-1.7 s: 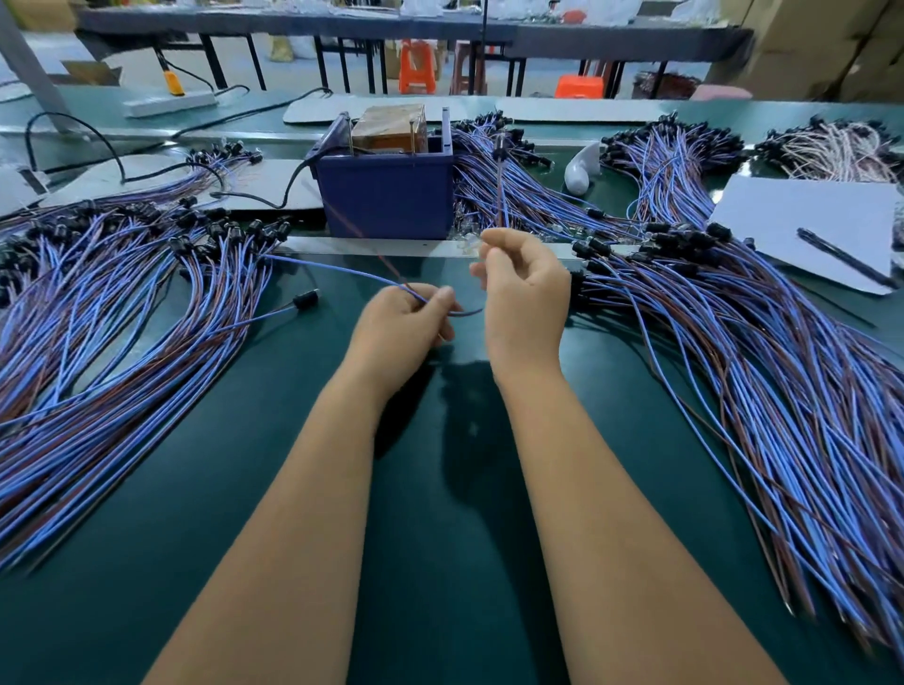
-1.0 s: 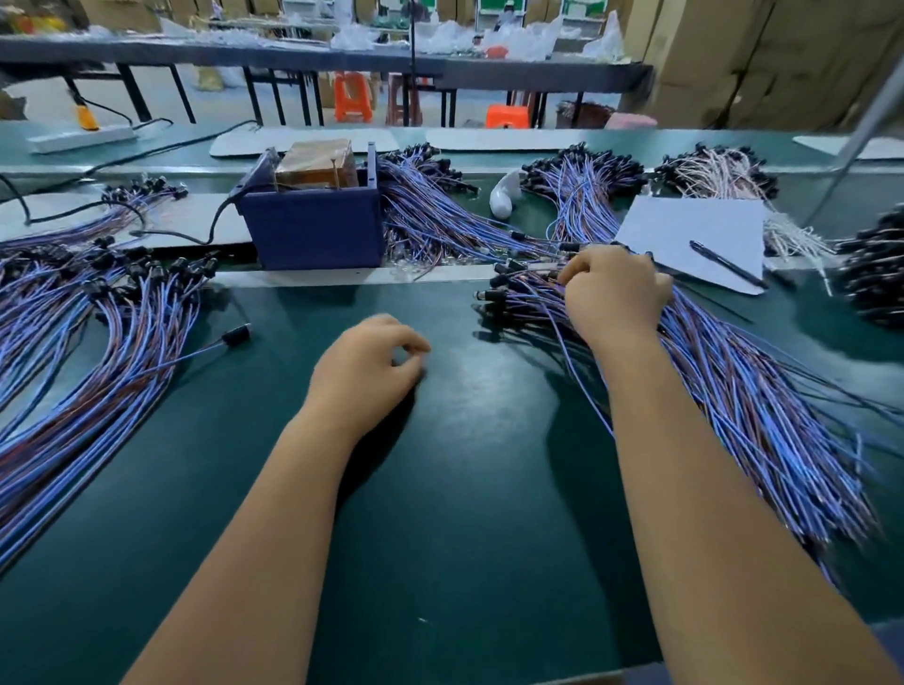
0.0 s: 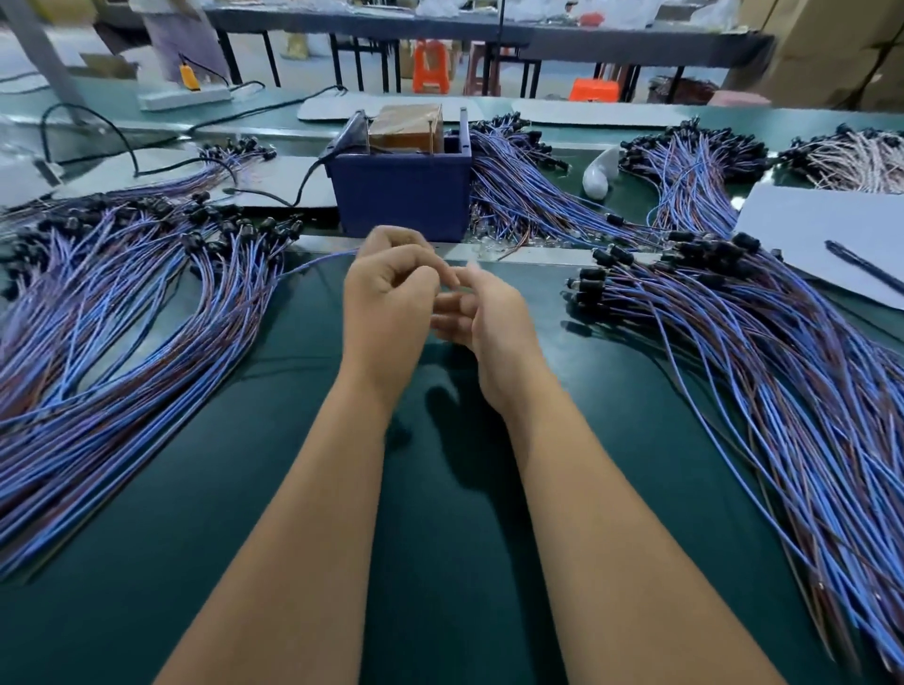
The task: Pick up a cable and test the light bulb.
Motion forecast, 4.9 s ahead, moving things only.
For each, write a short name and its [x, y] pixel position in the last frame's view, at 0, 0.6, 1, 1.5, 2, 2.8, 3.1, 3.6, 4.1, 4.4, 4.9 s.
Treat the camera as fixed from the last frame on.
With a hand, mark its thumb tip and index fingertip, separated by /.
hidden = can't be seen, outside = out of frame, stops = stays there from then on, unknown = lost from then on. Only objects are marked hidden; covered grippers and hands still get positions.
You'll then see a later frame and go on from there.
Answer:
blue and brown cable with bulb socket: [353, 256] [493, 277] [431, 308] [434, 314] [401, 278] [381, 358] [380, 361] [378, 364] stops
left hand: [424, 285]/[459, 285] [471, 335]/[495, 362] [402, 270]/[427, 275] [428, 275]/[449, 284] [395, 270]/[420, 284] [345, 283]/[371, 265] [339, 283]/[362, 265] [333, 287]/[356, 267] [326, 292]/[343, 269] stops
right hand: [465, 270]/[428, 281] [487, 268]/[479, 242] [433, 317]/[418, 306] [435, 300]/[425, 304] [471, 294]/[458, 279] [489, 276]/[476, 270] [481, 280]/[467, 274] [477, 282]/[462, 278] [473, 286]/[456, 281] [472, 288]/[453, 284] [469, 291]/[449, 286]

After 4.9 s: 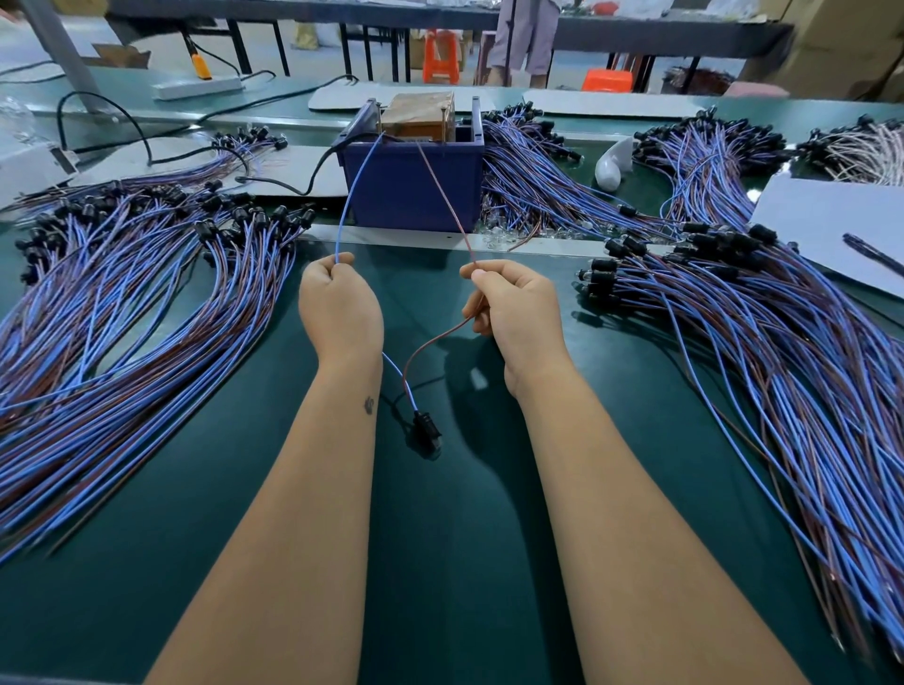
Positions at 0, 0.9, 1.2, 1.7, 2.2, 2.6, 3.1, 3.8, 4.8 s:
blue and brown cable with bulb socket: [387, 356] [385, 355] [388, 356] [394, 345] [419, 308] [418, 303] [475, 280] [781, 280] hidden
left hand: [335, 281]/[351, 258] [333, 285]/[353, 259] [338, 283]/[363, 259] [368, 270]/[391, 260] [408, 246]/[415, 262] [400, 241]/[416, 258] [439, 258]/[455, 265] [502, 344]/[551, 329] [308, 305]/[285, 274]
right hand: [480, 280]/[460, 274] [491, 275]/[475, 270] [494, 274]/[480, 267] [479, 270]/[462, 263] [422, 285]/[423, 316] [403, 308]/[417, 333] [511, 238]/[504, 213] [753, 270]/[711, 236] [437, 299]/[423, 308]

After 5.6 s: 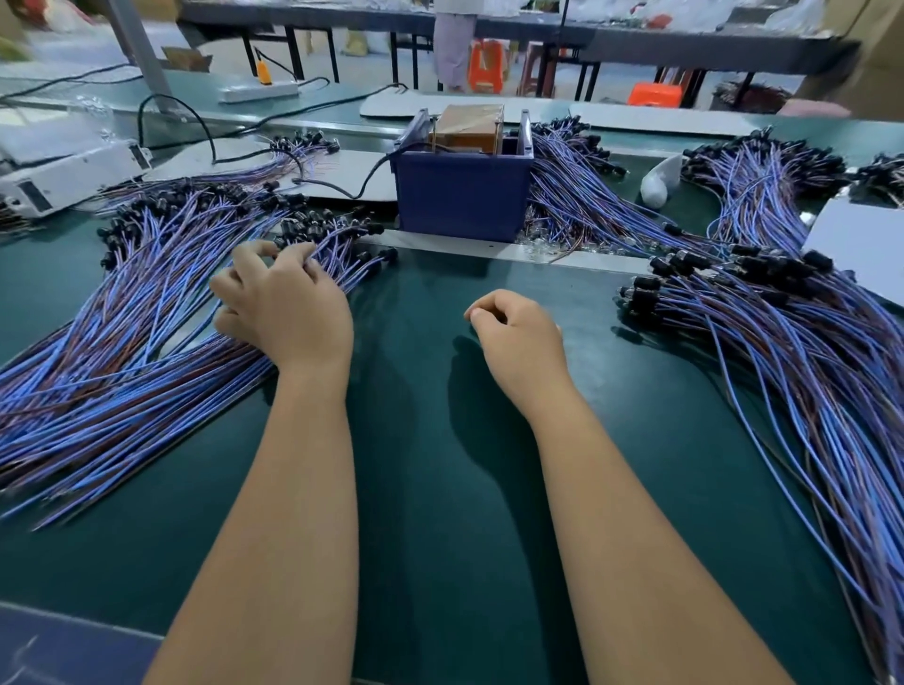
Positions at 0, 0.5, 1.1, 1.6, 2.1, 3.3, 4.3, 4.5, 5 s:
blue and brown cable with bulb socket: hidden hidden [311, 249] [509, 288] [569, 262] [473, 292] [444, 351] [435, 366] [434, 358]
left hand: [303, 264]/[307, 250] [330, 276]/[326, 256] [317, 244]/[318, 233] [507, 294]/[546, 278] [475, 293]/[487, 248] [480, 287]/[496, 288] [436, 277]/[457, 260] [424, 253]/[449, 250] [430, 262]/[443, 251]
right hand: [480, 309]/[466, 320] [483, 309]/[466, 320] [483, 311]/[466, 321] [517, 298]/[503, 271] [588, 261]/[567, 250] [494, 276]/[470, 279] [525, 276]/[517, 277] [527, 278]/[516, 274] [534, 286]/[523, 263]

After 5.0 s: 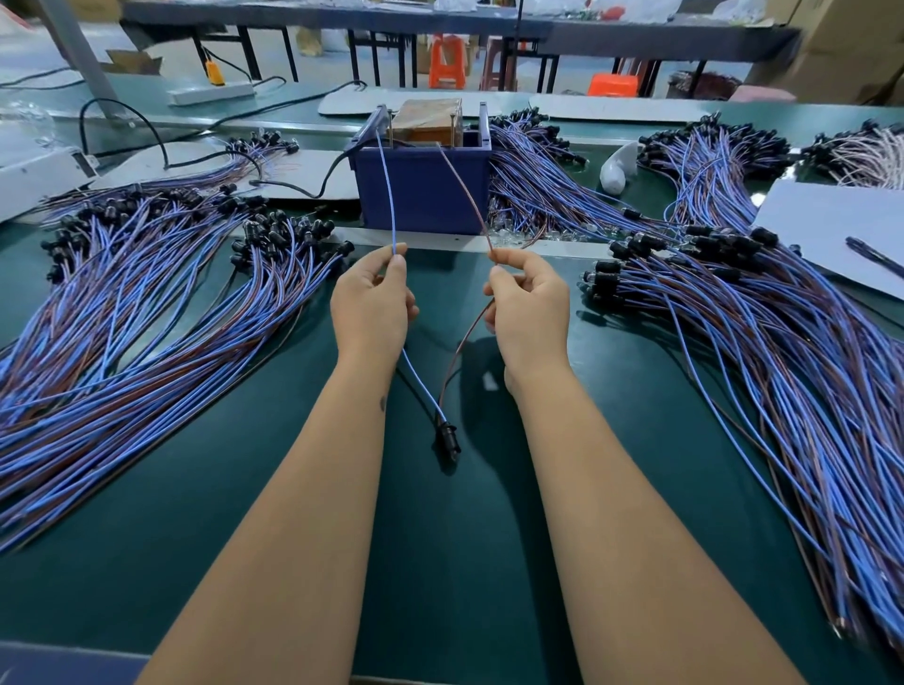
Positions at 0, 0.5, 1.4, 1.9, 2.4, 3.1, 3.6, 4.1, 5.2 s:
blue and brown cable with bulb socket: [404, 353] [409, 352] [408, 350] [441, 315] [432, 254] [536, 351] [712, 325] hidden hidden
left hand: [394, 258]/[407, 246] [396, 257]/[403, 246] [404, 257]/[423, 251] [437, 259]/[447, 267] [374, 234]/[399, 255] [516, 363]/[517, 365] [515, 327]/[533, 339] [470, 298]/[483, 293] [364, 281]/[381, 279]
right hand: [498, 275]/[486, 253] [502, 269]/[494, 248] [483, 271]/[471, 249] [445, 282]/[435, 266] [482, 265]/[475, 272] [535, 303]/[522, 268] [710, 268]/[663, 259] [521, 376]/[524, 338] [439, 312]/[428, 318]

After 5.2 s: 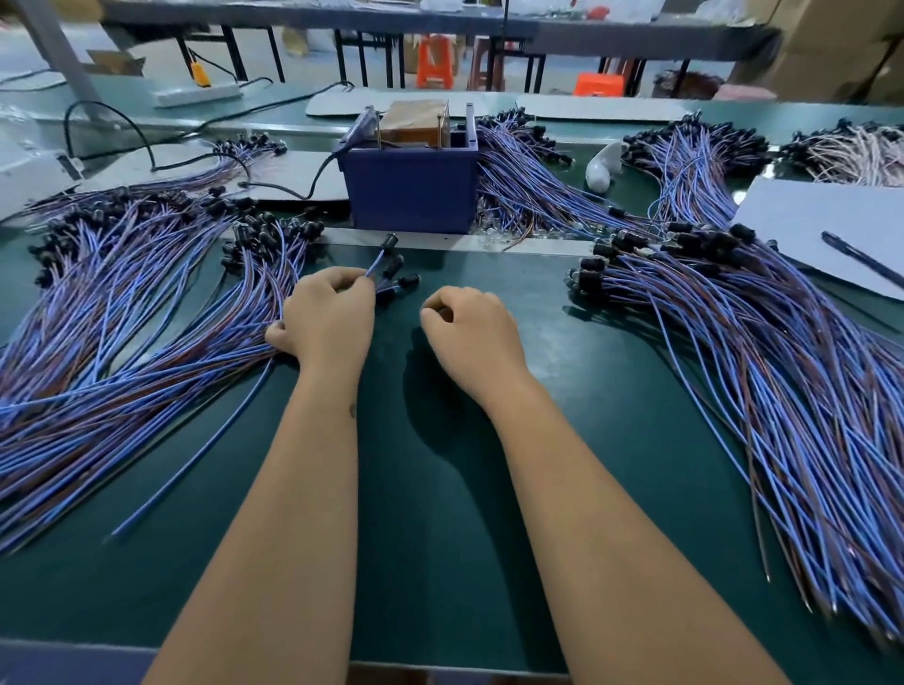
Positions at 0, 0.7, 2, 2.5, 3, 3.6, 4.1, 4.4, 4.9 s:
blue and brown cable with bulb socket: [346, 290] [435, 269] [485, 317] [485, 319] [482, 319] stops
left hand: [355, 279]/[371, 277] [461, 277]/[501, 291] [394, 267]/[420, 268] [366, 264]/[390, 262] [352, 264]/[367, 263] [354, 249]/[365, 247] stops
right hand: [429, 309]/[419, 315] [484, 271]/[457, 268] [489, 265]/[482, 242] [500, 266]/[488, 259] stops

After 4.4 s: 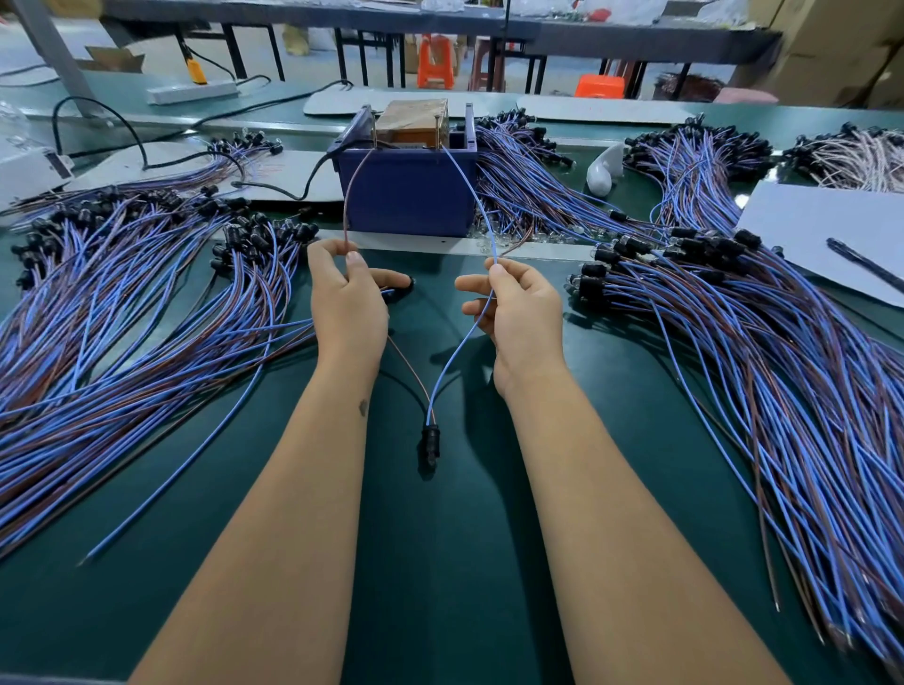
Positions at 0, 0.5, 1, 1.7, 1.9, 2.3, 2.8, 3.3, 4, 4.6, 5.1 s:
left hand: [347, 254]/[357, 252] [347, 253]/[357, 251] [349, 253]/[358, 251] [349, 251]/[360, 250] [356, 253]/[366, 249] [363, 250]/[373, 247] [365, 250]/[373, 247] [363, 253]/[373, 248] [357, 253]/[367, 249] [351, 253]/[362, 249] [380, 256]/[393, 255]

